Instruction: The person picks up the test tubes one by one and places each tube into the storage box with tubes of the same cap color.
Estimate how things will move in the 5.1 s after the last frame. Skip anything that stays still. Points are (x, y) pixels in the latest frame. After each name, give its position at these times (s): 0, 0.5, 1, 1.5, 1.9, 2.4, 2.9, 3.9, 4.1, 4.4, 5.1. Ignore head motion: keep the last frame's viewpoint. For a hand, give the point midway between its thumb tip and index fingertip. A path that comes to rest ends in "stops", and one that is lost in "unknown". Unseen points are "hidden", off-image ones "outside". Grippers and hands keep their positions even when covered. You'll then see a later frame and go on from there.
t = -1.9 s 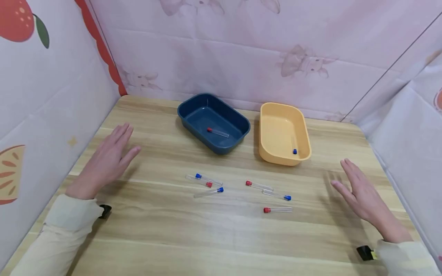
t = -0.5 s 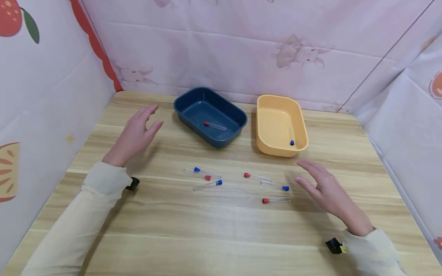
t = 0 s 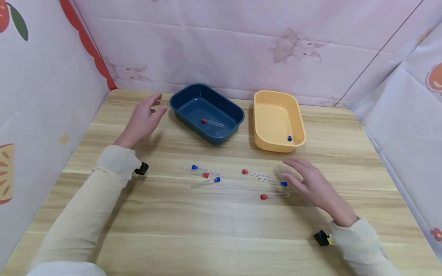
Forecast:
dark blue storage box: (207, 113) (207, 113) (207, 113) (208, 114) (204, 115) (198, 117) (192, 120) (185, 125) (185, 126) (184, 127) (184, 131)
red-capped test tube: (255, 174) (255, 174) (255, 174) (255, 174) (254, 173) (253, 173) (253, 172) (248, 166) stops
left hand: (161, 99) (169, 95) (173, 97) (176, 100) (172, 102) (165, 107) (160, 112) (152, 121) (152, 122) (152, 124) (151, 132)
right hand: (280, 168) (266, 169) (259, 170) (257, 170) (253, 171) (249, 171) (247, 171) (242, 164) (242, 162) stops

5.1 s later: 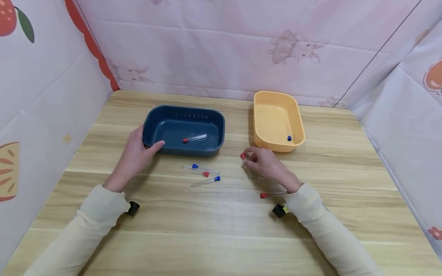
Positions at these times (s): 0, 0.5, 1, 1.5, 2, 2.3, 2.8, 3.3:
red-capped test tube: (247, 164) (248, 168) (248, 168) (247, 167) (246, 167) (243, 165) (235, 154) (227, 137)
right hand: (240, 158) (243, 167) (241, 167) (241, 167) (241, 167) (239, 165) (230, 154) (222, 137)

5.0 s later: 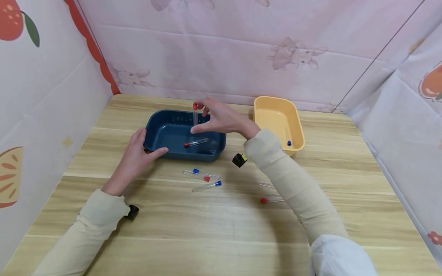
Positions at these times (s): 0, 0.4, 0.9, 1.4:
red-capped test tube: (195, 117) (188, 118) (182, 126) (181, 132)
right hand: (190, 117) (182, 121) (177, 127) (176, 132)

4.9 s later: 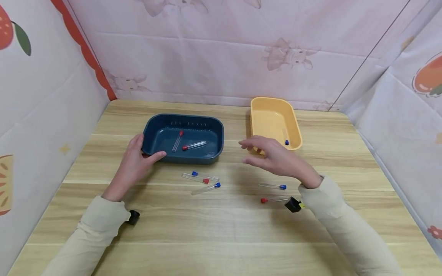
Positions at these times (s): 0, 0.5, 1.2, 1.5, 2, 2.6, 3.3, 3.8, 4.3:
red-capped test tube: (274, 200) (274, 200) (274, 200) (274, 200) (274, 200) (277, 201) (272, 205) (262, 205) (259, 202)
right hand: (238, 153) (254, 167) (269, 181) (271, 186) (270, 198) (268, 202) (262, 206) (254, 204) (249, 196)

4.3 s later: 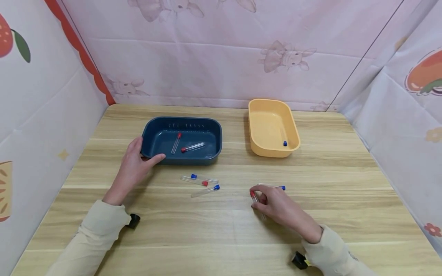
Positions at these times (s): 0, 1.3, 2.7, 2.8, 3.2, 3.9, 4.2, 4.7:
red-capped test tube: (257, 203) (258, 208) (252, 191) (252, 185) (245, 166) (229, 139) (220, 133) (206, 123)
right hand: (248, 198) (252, 207) (248, 193) (247, 188) (241, 168) (224, 142) (215, 135) (200, 124)

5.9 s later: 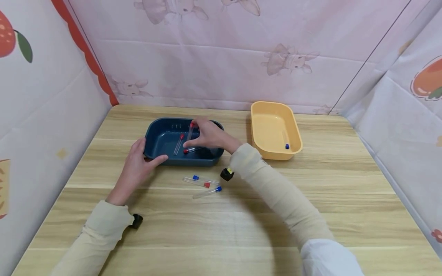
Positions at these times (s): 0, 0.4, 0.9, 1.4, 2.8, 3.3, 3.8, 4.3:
red-capped test tube: (190, 133) (185, 138) (183, 142) stops
right hand: (185, 135) (182, 138) (180, 141) (180, 143) (193, 131) (199, 140) (205, 152) (203, 166)

